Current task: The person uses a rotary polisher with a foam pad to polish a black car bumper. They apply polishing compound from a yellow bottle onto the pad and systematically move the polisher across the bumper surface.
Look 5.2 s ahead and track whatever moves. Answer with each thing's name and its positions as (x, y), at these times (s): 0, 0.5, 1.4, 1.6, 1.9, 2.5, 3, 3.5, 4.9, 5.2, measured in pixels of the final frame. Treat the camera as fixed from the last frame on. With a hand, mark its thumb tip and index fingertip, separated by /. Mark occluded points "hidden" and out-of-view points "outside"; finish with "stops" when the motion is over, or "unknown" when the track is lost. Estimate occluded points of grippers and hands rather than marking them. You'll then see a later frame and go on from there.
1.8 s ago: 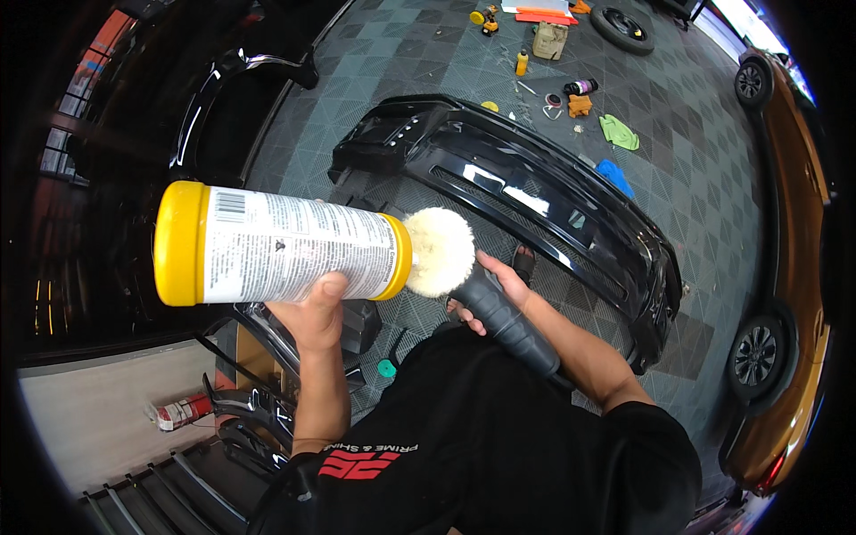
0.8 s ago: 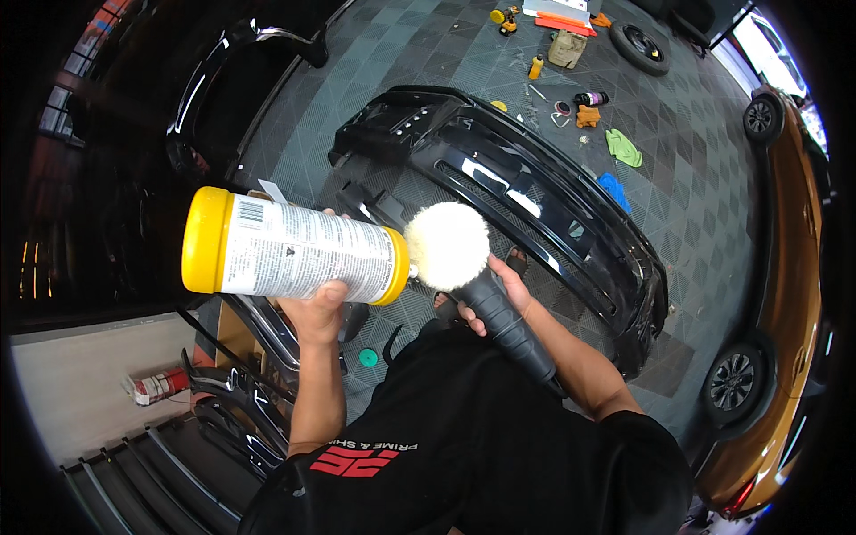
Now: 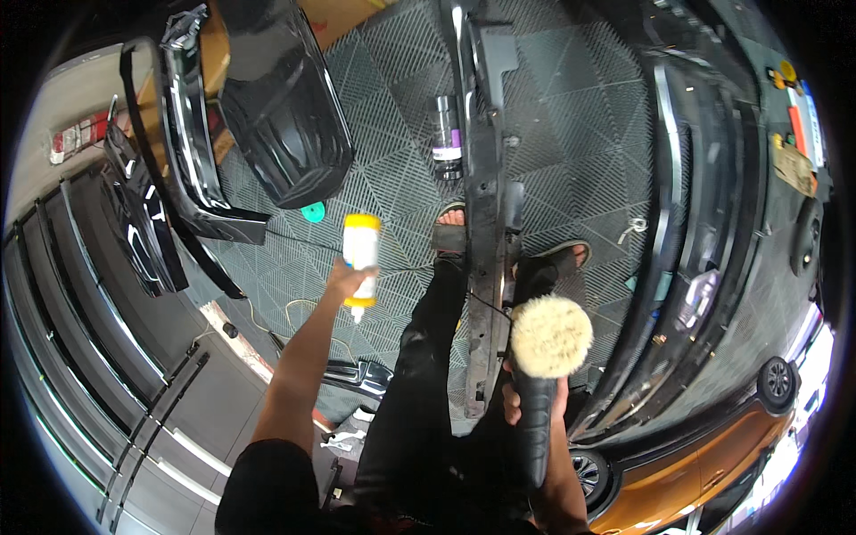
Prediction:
white and yellow compound bottle: (360, 261) (338, 196) (345, 196) stops
rotary polisher with wool pad: (538, 391) (528, 354) (552, 373) (658, 345) (737, 262) (709, 150) (705, 266) (729, 160) (587, 77) (583, 191)
left hand: (377, 273)/(350, 258) (352, 200)/(332, 203) (499, 389)/(508, 368) (604, 432)/(597, 365) (713, 362)/(699, 316) (708, 241)/(686, 202) (669, 340)/(666, 284) (719, 242)/(698, 210) (595, 245)/(594, 199) (542, 300)/(554, 255)
right hand: (569, 366)/(507, 365) (547, 357)/(499, 354) (608, 369)/(552, 347) (678, 361)/(659, 333) (748, 272)/(731, 241) (705, 145)/(706, 131) (703, 262)/(702, 252) (731, 149)/(726, 146) (564, 122)/(637, 83) (558, 228)/(632, 211)

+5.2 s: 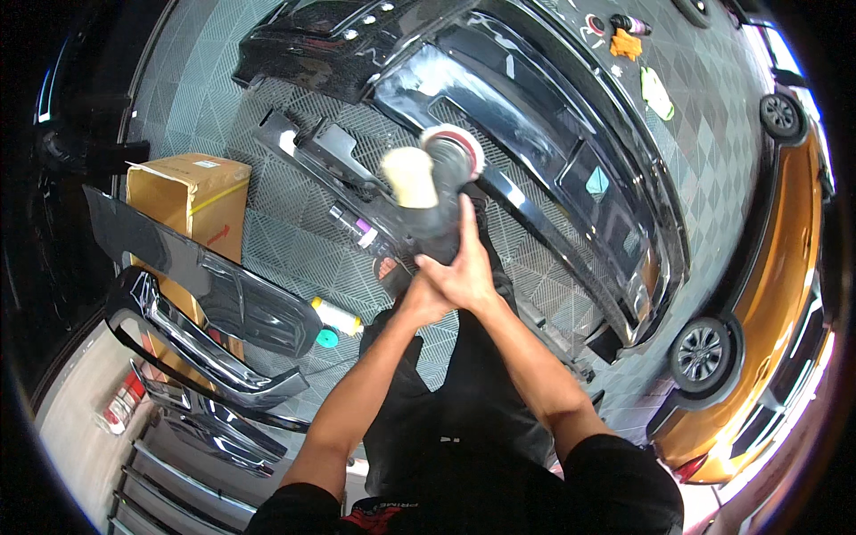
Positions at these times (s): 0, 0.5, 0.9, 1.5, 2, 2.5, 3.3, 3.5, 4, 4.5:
rotary polisher with wool pad: (431, 214) (481, 260) (458, 239) (555, 302) (454, 126) (530, 181) (541, 267) (585, 313) (532, 242) (599, 307)
left hand: (470, 297)/(462, 260) (459, 323)/(446, 280) (460, 328)/(447, 267) (514, 358)/(511, 312) (464, 229)/(439, 198) (509, 281)/(480, 235) (509, 348)/(492, 298) (547, 372)/(536, 324) (511, 339)/(490, 293) (569, 369)/(556, 322)
right hand: (423, 259)/(468, 196) (449, 276)/(478, 256) (437, 266)/(472, 233) (544, 302)/(545, 299) (440, 143)/(467, 124) (516, 194)/(533, 175) (530, 276)/(538, 255) (582, 311)/(576, 305) (537, 263)/(542, 236) (596, 310)/(593, 301)

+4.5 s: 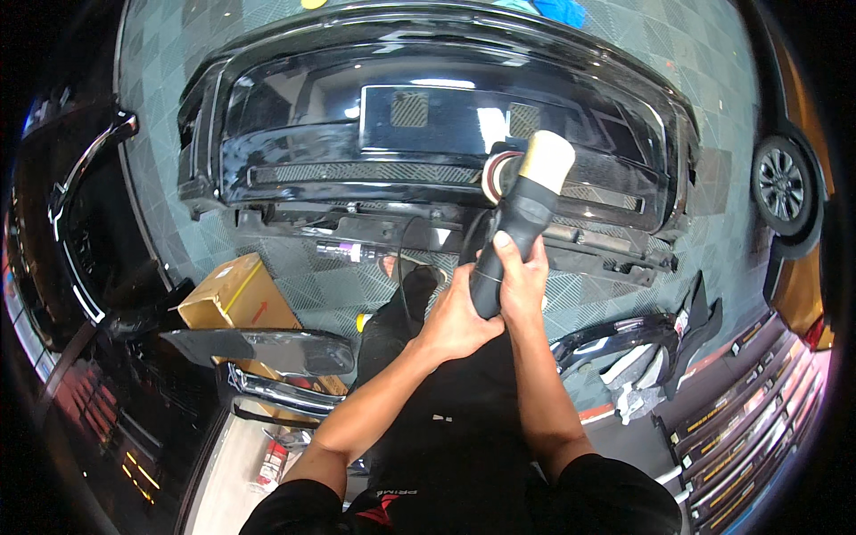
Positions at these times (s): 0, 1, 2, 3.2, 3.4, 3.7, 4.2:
rotary polisher with wool pad: (516, 225) (410, 255) (343, 226) (265, 191) (245, 190) (238, 209) (242, 236)
left hand: (503, 316)/(472, 267) (429, 331)/(397, 289) (337, 211)/(303, 209) (258, 185)/(221, 194) (233, 191)/(201, 205) (227, 208)/(202, 222) (216, 228)/(218, 229)
right hand: (496, 237)/(509, 220) (394, 287)/(414, 260) (357, 270)/(370, 225) (320, 263)/(331, 224) (313, 254)/(320, 221) (296, 268)/(306, 236) (281, 290)/(289, 235)

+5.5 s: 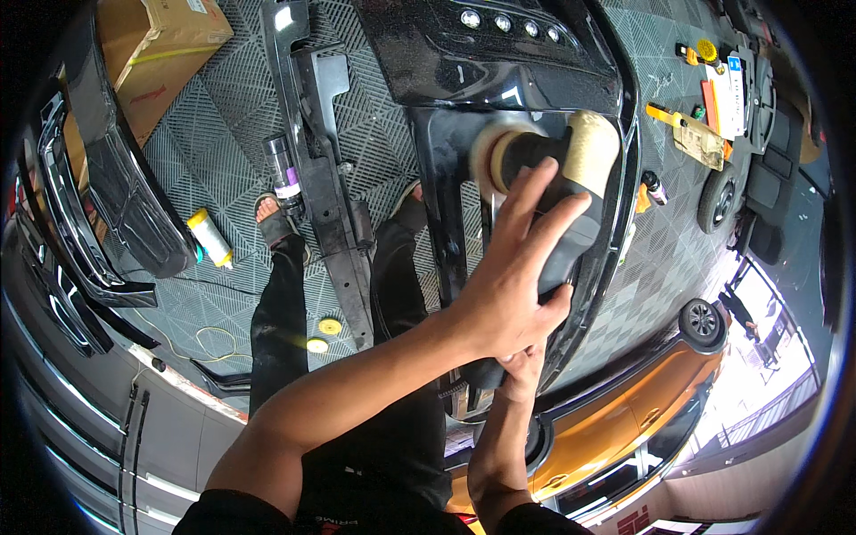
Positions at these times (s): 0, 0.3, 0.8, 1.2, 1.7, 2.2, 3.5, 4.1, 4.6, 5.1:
rotary polisher with wool pad: (551, 241) (543, 228) (495, 230) (542, 219) (477, 218) (509, 232) (550, 341) (550, 330) (546, 283) (501, 235)
left hand: (560, 284)/(583, 197) (550, 277)/(548, 169) (504, 285)/(483, 178) (537, 265)/(553, 165) (525, 263)/(518, 126) (550, 262)/(589, 162) (559, 345)/(579, 294) (564, 337)/(580, 283) (567, 291)/(586, 220) (524, 269)/(569, 194)
right hand: (495, 350)/(517, 284) (478, 347)/(501, 282) (441, 350)/(458, 291) (465, 320)/(483, 263) (394, 324)/(438, 258) (398, 327)/(442, 261) (535, 429)/(490, 369) (527, 433)/(488, 364) (504, 406)/(485, 320) (406, 349)/(433, 273)

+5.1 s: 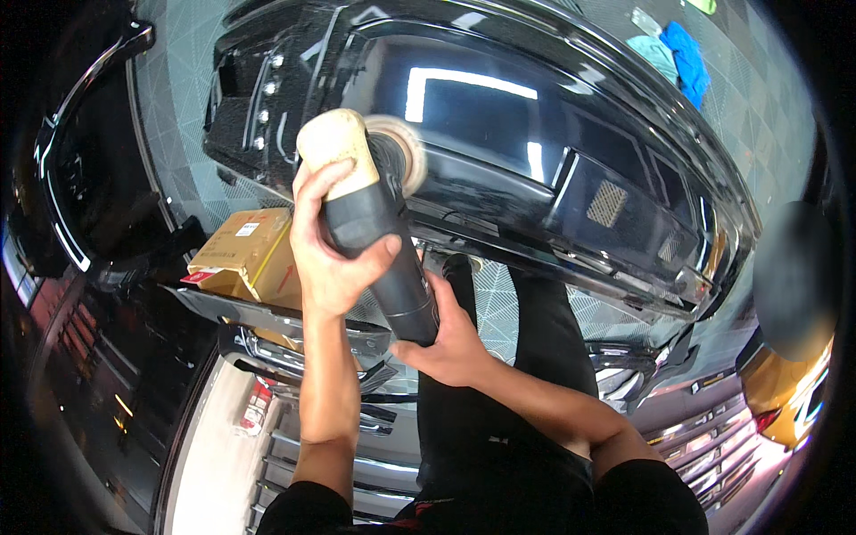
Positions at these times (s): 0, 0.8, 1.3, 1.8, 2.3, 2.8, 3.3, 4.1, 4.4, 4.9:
rotary polisher with wool pad: (374, 230) (498, 270) (485, 273) (486, 282) (508, 288) (516, 276) (506, 279) (479, 240) (411, 234) (467, 237)
left hand: (395, 242)/(347, 162) (521, 183)/(527, 149) (491, 178)/(502, 149) (480, 208)/(484, 171) (503, 210)/(507, 179) (515, 174)/(519, 152) (498, 188)/(501, 163) (504, 261)/(448, 222) (420, 222)/(353, 198) (483, 221)/(428, 183)
right hand: (389, 348)/(417, 268) (460, 361)/(492, 296) (454, 361)/(483, 295) (466, 362)/(493, 301) (488, 377)/(508, 314) (494, 378)/(520, 307) (488, 377)/(513, 307) (481, 336)/(496, 292) (447, 324)/(464, 268) (482, 336)/(510, 265)

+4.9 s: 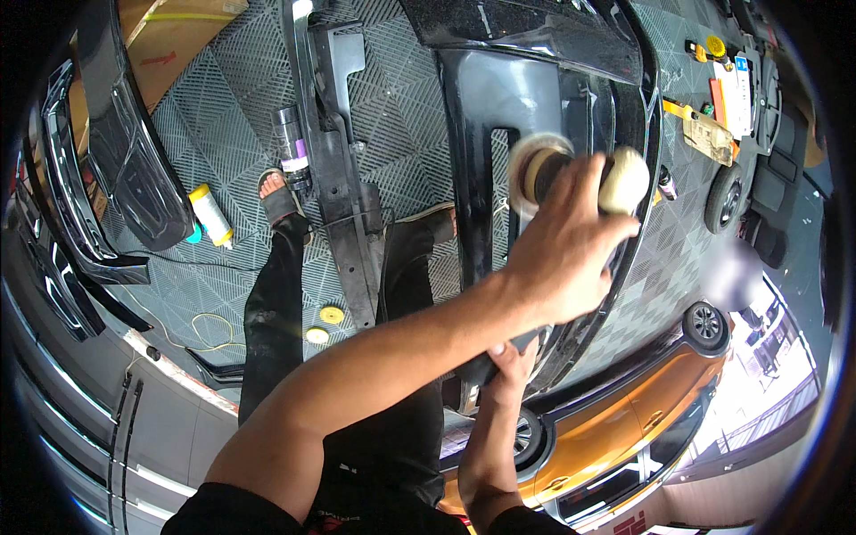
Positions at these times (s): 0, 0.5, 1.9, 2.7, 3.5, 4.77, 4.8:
rotary polisher with wool pad: (568, 261) (547, 204) (476, 362) (474, 379) (474, 359) (474, 400) (475, 403)
left hand: (600, 267)/(629, 227) (613, 188)/(645, 85) (518, 377)/(552, 319) (505, 388)/(544, 354) (520, 374)/(554, 318) (504, 412)/(524, 408) (504, 414)/(524, 409)
right hand: (494, 342)/(508, 294) (445, 286)/(474, 235) (393, 419)/(415, 373) (397, 427)/(406, 390) (388, 414)/(411, 371) (397, 433)/(402, 404) (399, 434)/(405, 405)

